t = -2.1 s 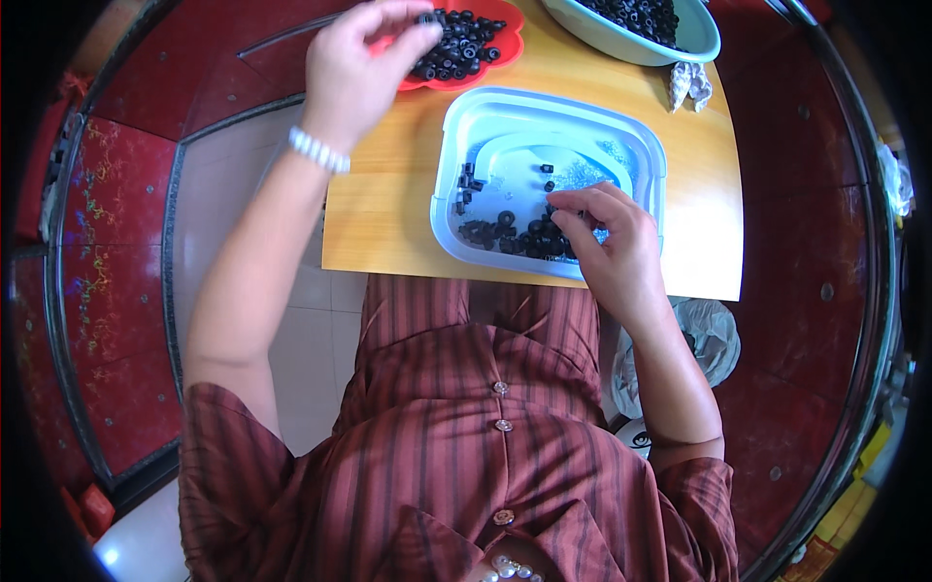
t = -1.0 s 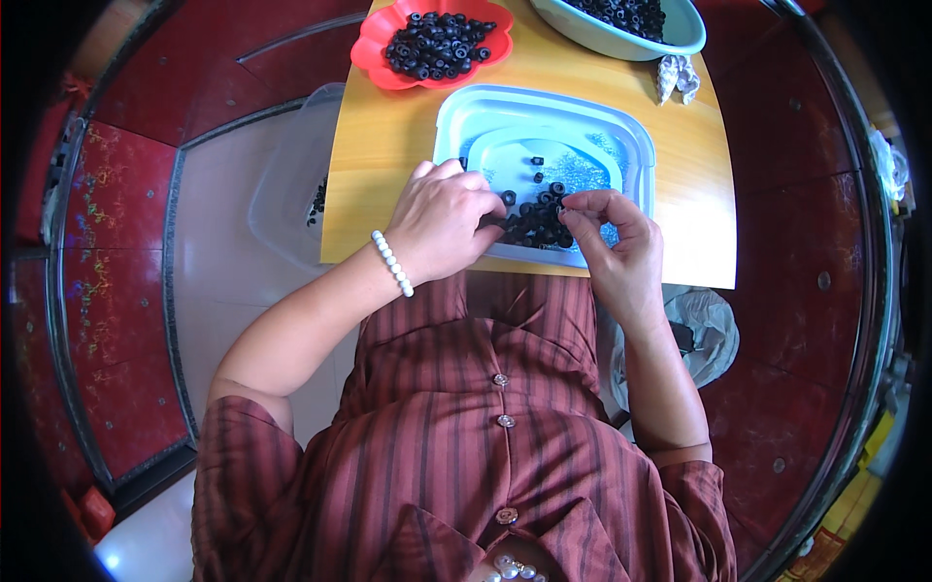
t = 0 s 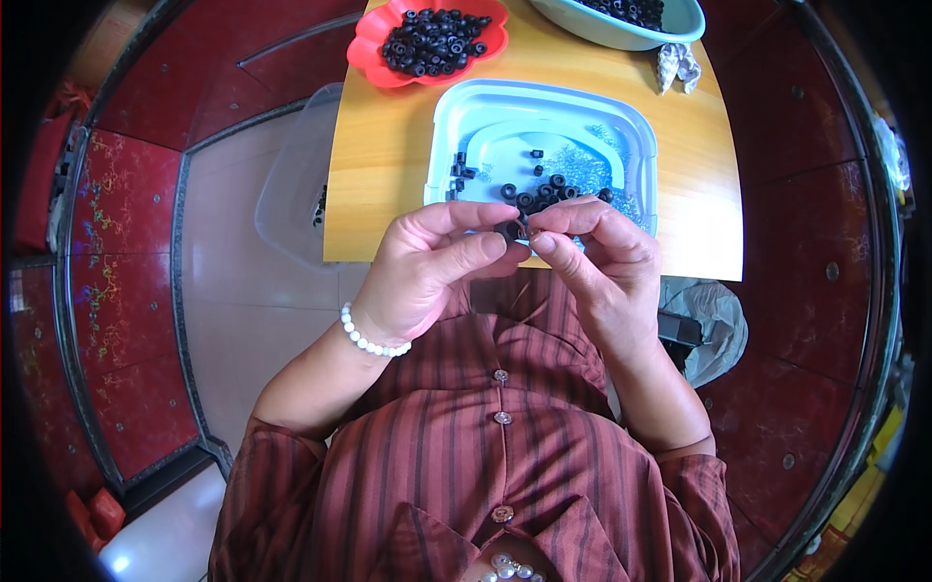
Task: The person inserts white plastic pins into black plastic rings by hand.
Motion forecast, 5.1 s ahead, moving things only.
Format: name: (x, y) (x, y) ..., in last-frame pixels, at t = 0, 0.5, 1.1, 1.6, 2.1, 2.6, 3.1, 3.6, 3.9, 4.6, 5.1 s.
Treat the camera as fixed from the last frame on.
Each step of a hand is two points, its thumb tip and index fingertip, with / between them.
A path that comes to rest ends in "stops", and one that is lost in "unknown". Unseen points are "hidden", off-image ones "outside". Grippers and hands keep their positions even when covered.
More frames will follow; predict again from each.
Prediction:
black plastic ring: (508, 230) (505, 298) (442, 227) (444, 222) (481, 238) (493, 248) (499, 257) (494, 266) (492, 261) (500, 275) (506, 298)
small black plastic pin: (537, 170) (537, 170) hidden hidden (527, 227) (534, 245) (518, 258) (510, 267) (514, 260) (521, 273) hidden
left hand: (494, 236)/(511, 205) (498, 295)/(513, 277) (418, 227)/(445, 205) (422, 222)/(448, 201) (456, 236)/(486, 208) (466, 247)/(497, 218) (476, 260)/(501, 225) (478, 271)/(497, 234) (476, 268)/(496, 231) (495, 284)/(504, 251) (499, 310)/(519, 272)
right hand: (545, 235)/(545, 223) (509, 303)/(522, 277) (514, 159)/(516, 157) (549, 167)/(552, 163) (540, 221)/(527, 215) (558, 227)/(544, 223) (543, 238)/(541, 235) (531, 244)/(530, 249) (547, 236)/(537, 242) (546, 252)/(519, 257) (538, 276)/(503, 279)

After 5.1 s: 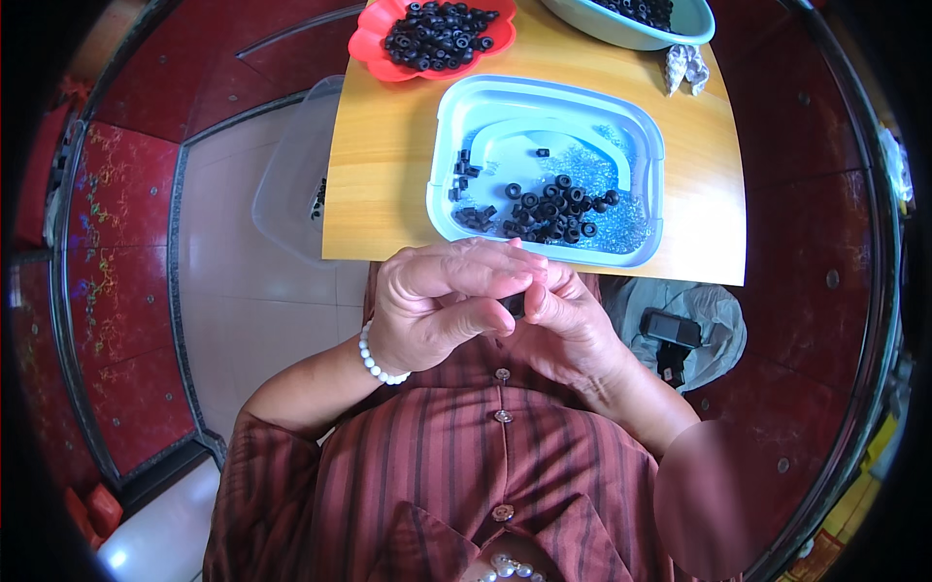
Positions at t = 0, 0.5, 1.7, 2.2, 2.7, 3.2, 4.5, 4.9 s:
black plastic ring: (513, 304) (442, 25) hidden hidden hidden hidden hidden hidden
black plastic ring: hidden hidden hidden hidden (519, 230) (517, 283) (510, 251) (510, 258)
small black plastic pin: (542, 153) (542, 153) (542, 153) (542, 153) (542, 153) (542, 153) (539, 252) (529, 260)
left hand: (506, 316)/(526, 277) (444, 32)/(447, 17) (497, 191)/(506, 175) (478, 197)/(488, 186) (501, 235)/(523, 201) (509, 284)/(531, 258) (479, 253)/(512, 219) (487, 265)/(513, 227)
right hand: (547, 282)/(510, 284) (589, 164)/(582, 158) (602, 167)/(598, 162) (595, 201)/(589, 196) (575, 233)/(566, 221) (533, 283)/(544, 258) (566, 242)/(556, 230) (555, 250)/(551, 242)

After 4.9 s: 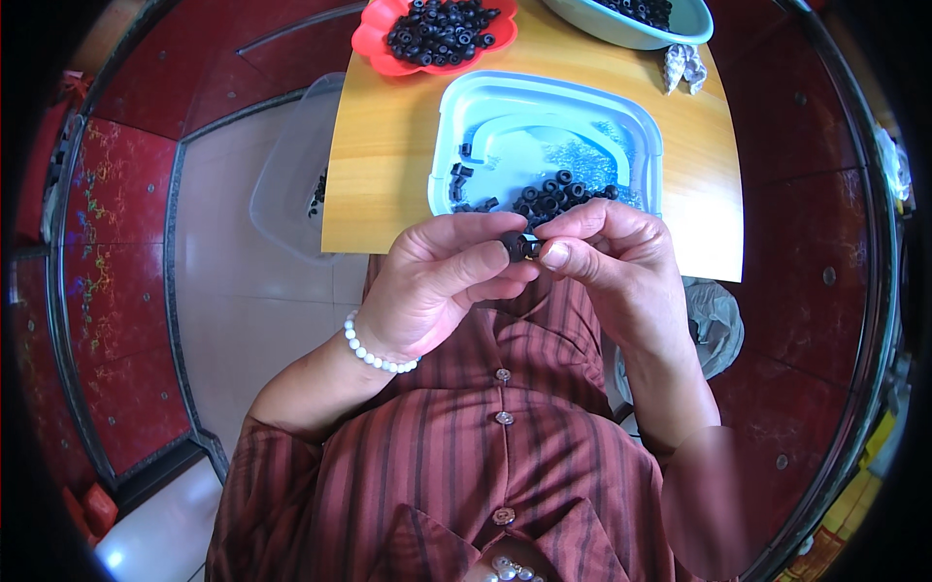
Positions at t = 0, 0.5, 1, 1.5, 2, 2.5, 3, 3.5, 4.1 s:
black plastic ring: (513, 246) (516, 256) (515, 297) (464, 206) (470, 197) (479, 215) (492, 227) (504, 245) (465, 219)
small black plastic pin: (533, 246) (534, 256) (531, 311) (517, 219) (504, 152) stops
left hand: (490, 253)/(516, 216) (503, 263)/(518, 229) (523, 317)/(538, 260) (472, 219)/(485, 190) (455, 199)/(475, 173) (452, 207)/(486, 190) (461, 214)/(497, 210) (477, 235)/(510, 232) (437, 209)/(467, 197)
right hand: (558, 237)/(554, 230) (556, 255)/(542, 232) (543, 270)/(510, 268) (554, 234)/(532, 218) (548, 164)/(521, 128) (561, 203)/(556, 205) (537, 236)/(545, 225) (514, 249)/(530, 223) (520, 146)/(509, 138)

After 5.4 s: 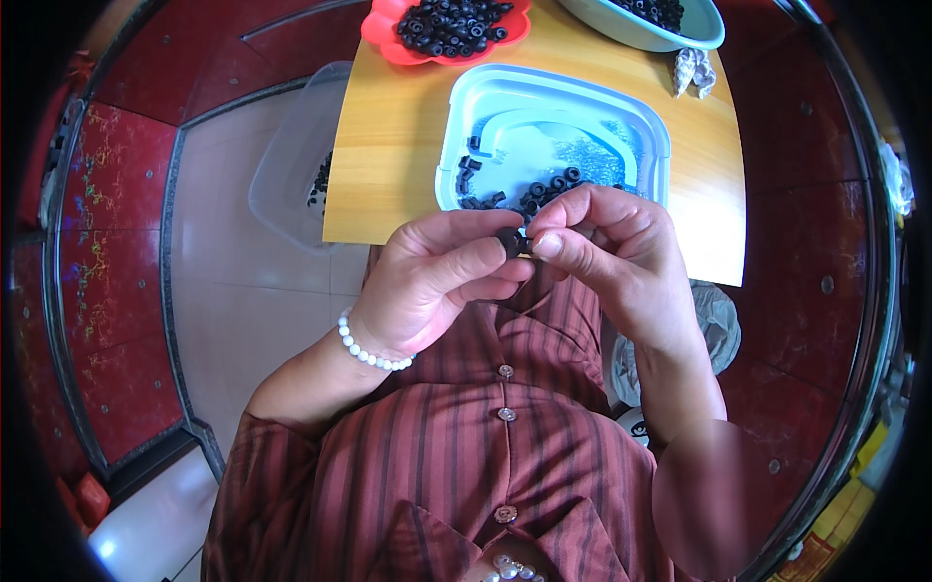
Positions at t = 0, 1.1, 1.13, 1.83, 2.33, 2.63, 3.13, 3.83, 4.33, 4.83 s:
black plastic ring: hidden hidden hidden hidden hidden (521, 199) (508, 199) (508, 213) (519, 233) (503, 273)
left hand: (484, 245)/(511, 213) (515, 327)/(521, 289) (517, 330)/(522, 293) outside (521, 200)/(525, 191) (526, 208)/(534, 195) (490, 196)/(527, 182) (487, 202)/(518, 188) (496, 234)/(516, 209) (479, 258)/(513, 241)
right hand: (548, 230)/(539, 230) (541, 297)/(507, 297) (537, 298)/(505, 298) (516, 157)/(522, 150) (610, 152)/(617, 146) (636, 202)/(640, 196) (571, 227)/(572, 217) (562, 243)/(566, 234) (546, 249)/(557, 242) (535, 263)/(540, 240)

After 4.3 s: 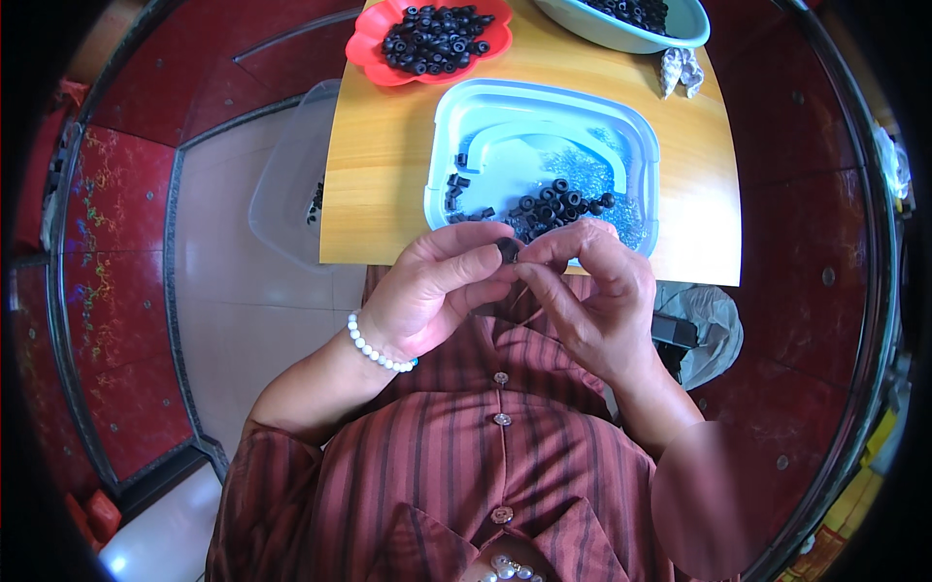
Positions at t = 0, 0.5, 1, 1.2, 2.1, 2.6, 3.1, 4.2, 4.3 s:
black plastic ring: (507, 250) (494, 289) (445, 236) (455, 238) (496, 256) (494, 266) (495, 260) (495, 269) (496, 277)
small black plastic pin: hidden hidden hidden (526, 196) (514, 262) (509, 270) (522, 263) (514, 273) (514, 282)
left hand: (484, 252)/(503, 226) (469, 276)/(503, 258) (419, 231)/(447, 216) (429, 234)/(456, 216) (464, 245)/(494, 230) (473, 257)/(493, 242) (467, 253)/(497, 233) (485, 261)/(499, 241) (489, 268)/(502, 245)
right hand: (533, 265)/(543, 258) (524, 279)/(527, 256) (538, 206)/(536, 205) (544, 201)/(544, 189) (532, 254)/(533, 248) (528, 266)/(532, 262) (549, 258)/(548, 246) (533, 263)/(498, 260) (538, 273)/(490, 272)

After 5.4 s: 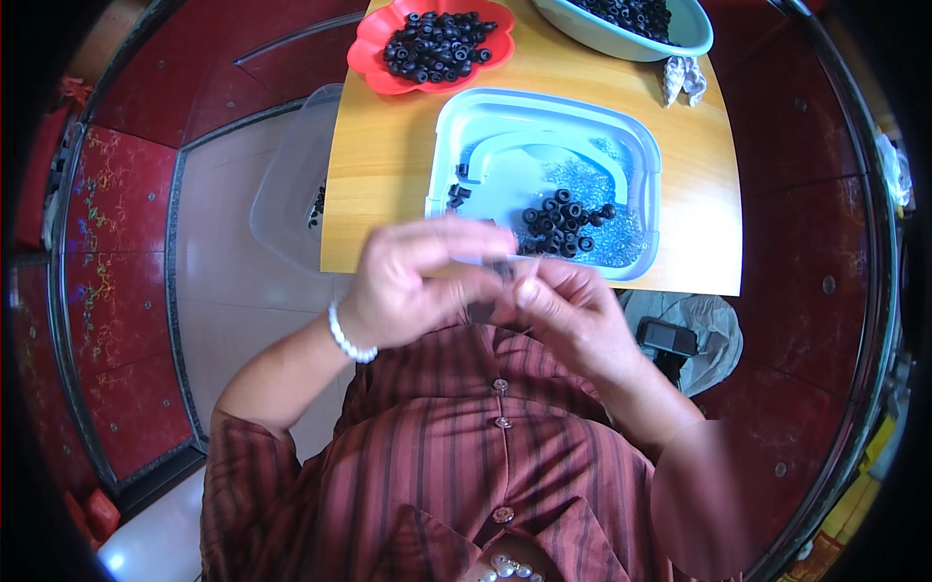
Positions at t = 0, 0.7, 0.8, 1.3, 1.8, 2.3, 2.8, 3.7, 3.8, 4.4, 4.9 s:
black plastic ring: hidden hidden hidden (496, 206) (494, 251) (488, 341) (441, 264) (488, 291) (487, 291) (481, 298) (492, 322)
small black plastic pin: hidden hidden hidden hidden hidden hidden hidden (507, 301) (506, 302) (501, 302) (506, 325)
left hand: (499, 267)/(503, 236) (481, 61)/(485, 56) (516, 157)/(523, 150) (499, 219)/(497, 203) (492, 267)/(499, 227) (486, 353)/(488, 324) (427, 273)/(443, 233) (468, 297)/(492, 260) (469, 297)/(492, 259) (479, 314)/(487, 275) (491, 342)/(499, 303)
right hand: (531, 276)/(499, 270) (591, 184)/(581, 180) (593, 180)/(585, 175) (545, 191)/(548, 183) (529, 244)/(531, 234) (497, 348)/(512, 314) (506, 216)/(502, 209) (530, 301)/(528, 294) (527, 301)/(527, 296) (520, 293)/(502, 292) (518, 317)/(484, 310)

